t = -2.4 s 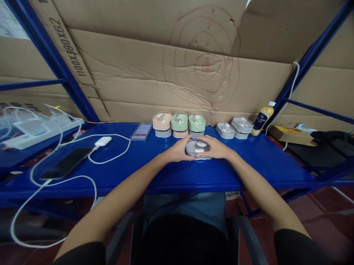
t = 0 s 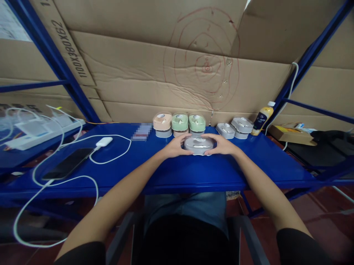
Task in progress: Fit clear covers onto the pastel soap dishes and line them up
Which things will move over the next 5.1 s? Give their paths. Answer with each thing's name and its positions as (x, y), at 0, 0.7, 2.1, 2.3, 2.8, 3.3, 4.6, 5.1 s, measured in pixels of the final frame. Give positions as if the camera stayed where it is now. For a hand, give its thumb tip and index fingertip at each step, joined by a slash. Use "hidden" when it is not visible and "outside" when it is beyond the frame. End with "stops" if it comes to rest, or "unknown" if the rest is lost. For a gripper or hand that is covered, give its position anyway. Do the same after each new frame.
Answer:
gray soap dish with clear cover: (199, 144) (227, 119) (226, 123) stops
green soap dish: (197, 123) (197, 123) (197, 121) (199, 122) (202, 149) (192, 149) stops
clear soap dish cover: (197, 119) (197, 119) (197, 118) (199, 119) (202, 143) (194, 144) stops
white soap dish base: hidden hidden hidden hidden (206, 156) hidden (194, 158) (194, 158)
left hand: (193, 154)/(194, 135) (193, 143)/(190, 132) (201, 133)/(204, 116) (201, 132)/(206, 120) (192, 154)/(205, 143) (189, 162)/(192, 140) stops
right hand: (205, 155)/(199, 136) (224, 122)/(233, 115) (228, 122)/(234, 121) (230, 122)/(234, 121) (204, 141)/(199, 134) (189, 153)/(191, 138) unknown

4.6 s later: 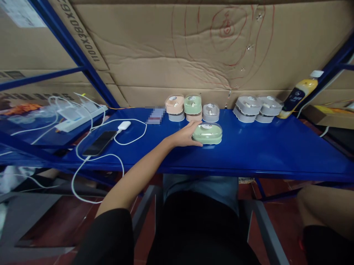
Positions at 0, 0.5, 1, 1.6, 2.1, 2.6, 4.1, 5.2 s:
green soap dish: (207, 134) (207, 134) (206, 134) (206, 132) (197, 124) (202, 124) (207, 135) (206, 133)
clear soap dish cover: (207, 130) (207, 130) (206, 130) (228, 117) (229, 124) (230, 123) (209, 131) (207, 130)
left hand: (202, 147)/(204, 123) (203, 148)/(205, 122) (204, 145)/(203, 116) (204, 142)/(205, 134) (196, 129)/(194, 127) (198, 131)/(198, 128) (207, 147)/(205, 115) (206, 145)/(205, 123)

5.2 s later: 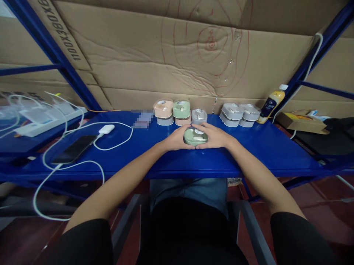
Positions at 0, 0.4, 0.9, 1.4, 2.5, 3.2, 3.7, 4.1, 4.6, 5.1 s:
green soap dish: (195, 137) (195, 137) (197, 136) (216, 131) (216, 118) (212, 117) stops
clear soap dish cover: (196, 134) (196, 133) (197, 133) (216, 128) (216, 116) stops
gray soap dish: (199, 116) (199, 116) (199, 116) (199, 116) (199, 126) (192, 137) (194, 133) (195, 129) (187, 127) (198, 136)
clear soap dish cover: (199, 113) (199, 113) (199, 113) (199, 113) (199, 122) (194, 134) (208, 123) (210, 120) (212, 117) (210, 120)
left hand: (195, 149)/(194, 127) (193, 148)/(191, 125) (192, 148)/(191, 125) (191, 138)/(189, 128) (205, 137)/(206, 126) (194, 148)/(193, 121) (191, 143)/(194, 134) (191, 136)/(191, 133) (185, 133)/(183, 131) (195, 146)/(195, 128)
right hand: (196, 149)/(191, 125) (201, 146)/(194, 127) (204, 148)/(196, 127) (216, 142)/(221, 126) (208, 132)/(210, 129) (191, 150)/(188, 129) (204, 129)/(206, 121) (206, 124)/(209, 120) (209, 120)/(210, 119) (206, 124)/(208, 120)

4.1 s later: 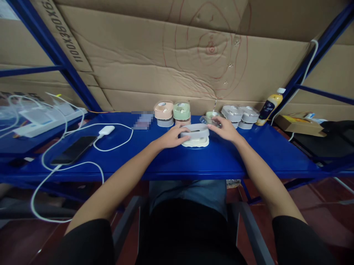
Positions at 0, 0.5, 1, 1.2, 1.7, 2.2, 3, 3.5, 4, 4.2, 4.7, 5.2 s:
gray soap dish: (195, 131) (187, 129) (198, 138) (199, 138) (196, 138) (195, 138) (197, 134) (214, 113) stops
clear soap dish cover: (210, 121) (212, 119) (210, 122) (199, 133) (196, 134) (196, 134) (197, 131) (214, 110) stops
green soap dish: (181, 111) (181, 111) (181, 111) (181, 111) (181, 111) (181, 111) (181, 111) (182, 111) (183, 111) (183, 112) (194, 117) (196, 137)
clear soap dish cover: (181, 107) (181, 107) (181, 107) (181, 107) (181, 107) (181, 107) (181, 107) (182, 106) (183, 107) (183, 108) (194, 113) (197, 133)
left hand: (191, 137)/(191, 134) (185, 134)/(183, 132) (195, 148)/(195, 130) (196, 149)/(192, 122) (195, 148)/(193, 127) (194, 148)/(194, 127) (192, 144)/(191, 123) (185, 121)/(189, 104) (183, 121)/(190, 110) (181, 122)/(189, 110) (187, 127)/(196, 115) (185, 140)/(198, 135)
right hand: (206, 126)/(209, 122) (208, 122)/(210, 121) (206, 126)/(208, 122) (197, 141)/(198, 128) (195, 147)/(193, 130) (195, 145)/(193, 129) (203, 146)/(197, 125) (209, 119)/(221, 110) (205, 113)/(219, 106) (204, 113)/(220, 104) (204, 113)/(206, 106) (194, 147)/(191, 126)

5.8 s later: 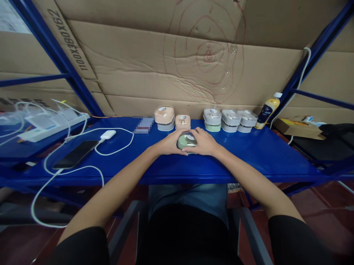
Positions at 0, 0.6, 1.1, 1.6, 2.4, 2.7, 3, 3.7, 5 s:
clear soap dish cover: (188, 138) (208, 131) (211, 132) (205, 133) (194, 137) stops
left hand: (188, 154)/(191, 131) (187, 149)/(191, 143) (182, 140)/(181, 138) (186, 146)/(188, 139) (190, 154)/(188, 121) (191, 156)/(188, 123) (192, 156)/(190, 126) (191, 156)/(191, 129) (189, 153)/(191, 128)
right hand: (183, 151)/(187, 132) (203, 132)/(209, 133) (205, 135)/(214, 133) unknown

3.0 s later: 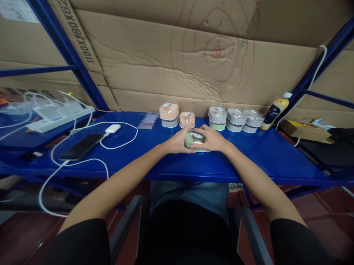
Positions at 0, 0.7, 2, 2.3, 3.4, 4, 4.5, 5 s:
green soap dish: (195, 141) (193, 140) (197, 139) (197, 139) (203, 128) (201, 124) (203, 123) (202, 120)
clear soap dish cover: (196, 137) (195, 137) (197, 136) (197, 136) (203, 124) (202, 121) (203, 120) (202, 117)
white soap dish base: (201, 150) hidden hidden hidden (199, 134) hidden hidden hidden
right hand: (190, 148)/(190, 130) (190, 151)/(191, 131) (202, 153)/(194, 128) (201, 153)/(195, 128) (199, 139)/(212, 124) (197, 132)/(210, 120) (200, 130)/(203, 131) (199, 132)/(201, 131)

